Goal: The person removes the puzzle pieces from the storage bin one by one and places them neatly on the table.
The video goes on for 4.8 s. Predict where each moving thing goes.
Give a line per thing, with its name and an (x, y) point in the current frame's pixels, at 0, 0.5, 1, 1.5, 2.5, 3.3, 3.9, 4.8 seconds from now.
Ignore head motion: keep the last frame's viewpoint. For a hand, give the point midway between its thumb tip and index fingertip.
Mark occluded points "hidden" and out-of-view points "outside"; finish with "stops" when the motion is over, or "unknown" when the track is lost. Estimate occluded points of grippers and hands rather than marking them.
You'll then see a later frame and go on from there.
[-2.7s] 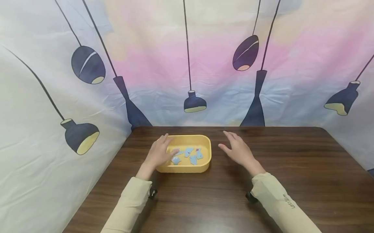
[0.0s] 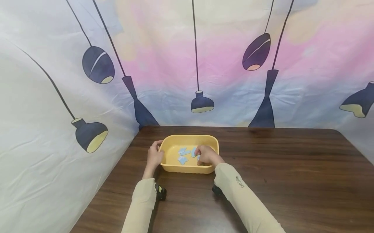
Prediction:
light blue pointed puzzle piece: hidden (196, 153) (196, 148) (220, 139) (231, 158) stops
right hand: (192, 161) (188, 156) (188, 148) (212, 137) (224, 156) (225, 154) (196, 141) (177, 161)

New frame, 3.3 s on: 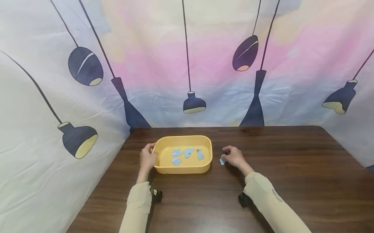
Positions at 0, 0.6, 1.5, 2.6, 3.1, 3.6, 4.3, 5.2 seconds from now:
light blue squarish puzzle piece: (176, 161) (176, 161) (175, 162) (176, 153) (202, 140) (229, 145) (235, 156) hidden
right hand: (219, 153) (189, 141) (171, 162) (173, 150) (200, 138) (226, 144) (233, 155) (202, 142)

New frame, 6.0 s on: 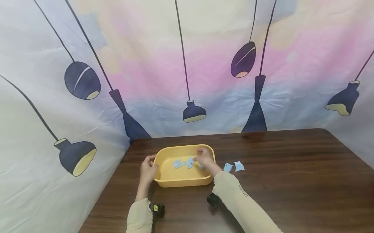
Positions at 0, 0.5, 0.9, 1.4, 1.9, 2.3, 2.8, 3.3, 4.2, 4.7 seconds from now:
light blue puzzle piece with red spot: (202, 167) (202, 170) (202, 173) (198, 170) (194, 167) (193, 161) (227, 154) (249, 165) stops
right hand: (190, 155) (193, 160) (194, 162) (189, 161) (185, 158) (186, 151) (219, 145) (241, 157) (241, 148) (206, 146)

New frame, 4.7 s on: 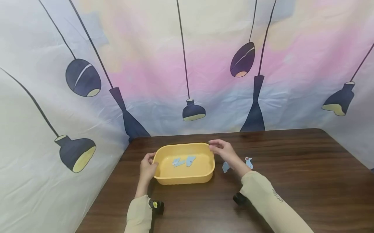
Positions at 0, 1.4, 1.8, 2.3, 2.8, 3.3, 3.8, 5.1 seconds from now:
long blue puzzle piece with dark dot: (191, 161) (189, 160) (190, 160) (187, 155) (193, 151) (209, 153) (243, 157) (260, 165)
right hand: (205, 145) (183, 159) (184, 160) (180, 155) (188, 149) (206, 150) (240, 155) (254, 156)

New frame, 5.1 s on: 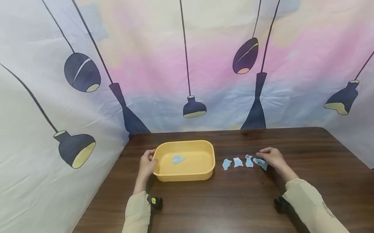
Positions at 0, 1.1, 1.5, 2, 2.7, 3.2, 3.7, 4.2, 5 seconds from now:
light blue narrow puzzle piece: (179, 161) (179, 161) (179, 161) (179, 161) (179, 162) (179, 163) (178, 161) (176, 154) (232, 144)
right hand: (255, 154) (179, 156) (176, 159) (179, 162) (178, 164) (178, 164) (177, 163) (174, 155) (230, 141)

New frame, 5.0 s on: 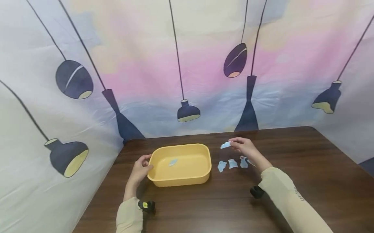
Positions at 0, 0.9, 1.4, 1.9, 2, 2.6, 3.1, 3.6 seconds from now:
light blue narrow puzzle piece: (226, 145) (269, 162) stops
right hand: (225, 142) (268, 159) (255, 151) (202, 147) (193, 149) (162, 159) (163, 163) (164, 165)

